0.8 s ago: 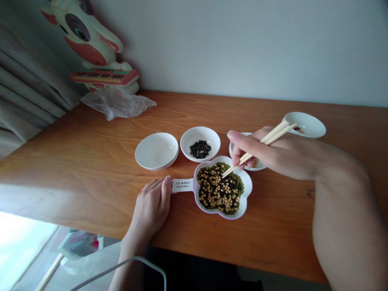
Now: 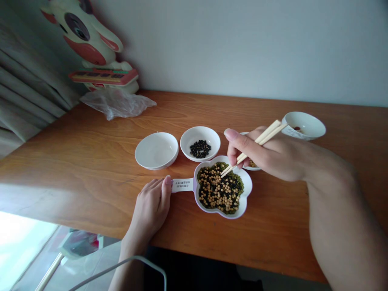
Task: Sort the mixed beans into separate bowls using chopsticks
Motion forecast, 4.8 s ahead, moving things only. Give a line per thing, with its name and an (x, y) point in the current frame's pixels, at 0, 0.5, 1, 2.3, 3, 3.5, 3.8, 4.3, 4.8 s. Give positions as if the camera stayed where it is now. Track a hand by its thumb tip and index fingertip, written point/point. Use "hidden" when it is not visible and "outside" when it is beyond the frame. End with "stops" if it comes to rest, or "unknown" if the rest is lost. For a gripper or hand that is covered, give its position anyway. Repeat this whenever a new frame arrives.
right hand: (227, 140)/(236, 167) (226, 142)/(238, 169) (220, 147)/(237, 171) (225, 142)/(238, 169) (227, 141)/(239, 168) (224, 142)/(238, 168) (223, 142)/(236, 167) (222, 141)/(234, 167) (230, 128)/(239, 163)

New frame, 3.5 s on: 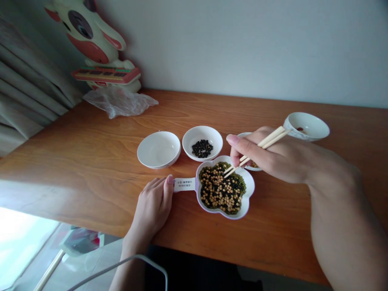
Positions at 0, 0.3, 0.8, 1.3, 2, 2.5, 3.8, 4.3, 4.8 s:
pair of wooden chopsticks: (255, 152) (255, 151) (254, 150) (263, 144) (256, 150) stops
right hand: (228, 142)/(241, 168) (227, 142)/(239, 167) (226, 140)/(237, 167) (235, 128)/(242, 163) (232, 137)/(241, 167) stops

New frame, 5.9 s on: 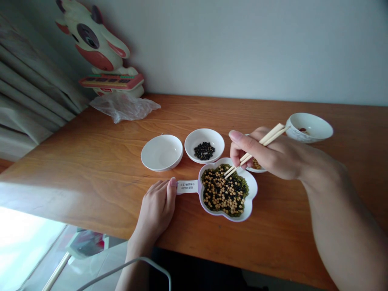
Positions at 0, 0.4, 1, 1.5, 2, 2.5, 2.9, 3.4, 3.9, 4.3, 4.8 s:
pair of wooden chopsticks: (255, 152) (254, 150) (308, 128) (308, 130) (256, 155) (254, 155) (283, 142) (334, 123) (310, 143) (258, 159) (256, 158)
right hand: (231, 139)/(241, 167) (231, 137)/(239, 164) (279, 94)/(255, 149) (269, 104)/(253, 152) (233, 144)/(240, 172) (231, 144)/(236, 172) (254, 125)/(251, 163) (326, 86)/(296, 134) (265, 128)/(259, 167) (229, 150)/(240, 176) unknown

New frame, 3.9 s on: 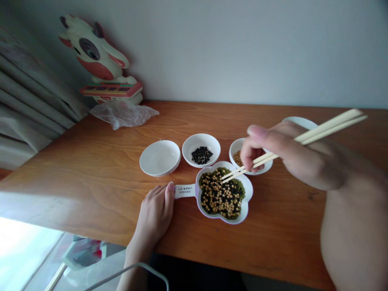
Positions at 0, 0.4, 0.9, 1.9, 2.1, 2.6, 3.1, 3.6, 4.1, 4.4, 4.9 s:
pair of wooden chopsticks: (292, 147) (249, 161) (247, 161) (244, 161) (243, 162) (241, 160) (245, 161) (243, 158) (245, 160) (246, 161) (255, 164)
right hand: (252, 134)/(251, 170) (222, 154)/(235, 178) unknown

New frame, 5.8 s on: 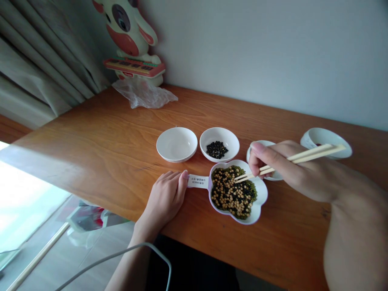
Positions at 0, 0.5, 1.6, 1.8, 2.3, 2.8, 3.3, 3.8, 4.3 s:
pair of wooden chopsticks: (287, 163) (281, 164) (274, 161) (286, 158) (277, 159) (278, 160) (277, 161) (286, 158) (304, 155)
right hand: (255, 148)/(260, 177) (247, 153)/(258, 178) (246, 144)/(251, 175) (255, 138)/(258, 173) (252, 141)/(252, 171) (251, 142)/(252, 172) (250, 143)/(250, 171) (254, 145)/(258, 171) (264, 143)/(263, 168)

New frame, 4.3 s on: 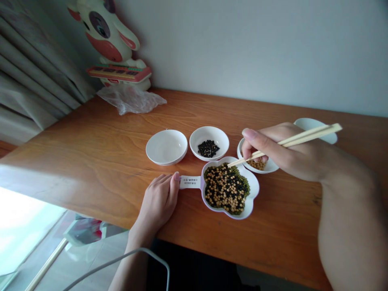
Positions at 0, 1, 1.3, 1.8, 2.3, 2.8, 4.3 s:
pair of wooden chopsticks: (284, 145) (264, 154) (261, 157) stops
right hand: (245, 137)/(250, 161) (231, 141)/(237, 169) stops

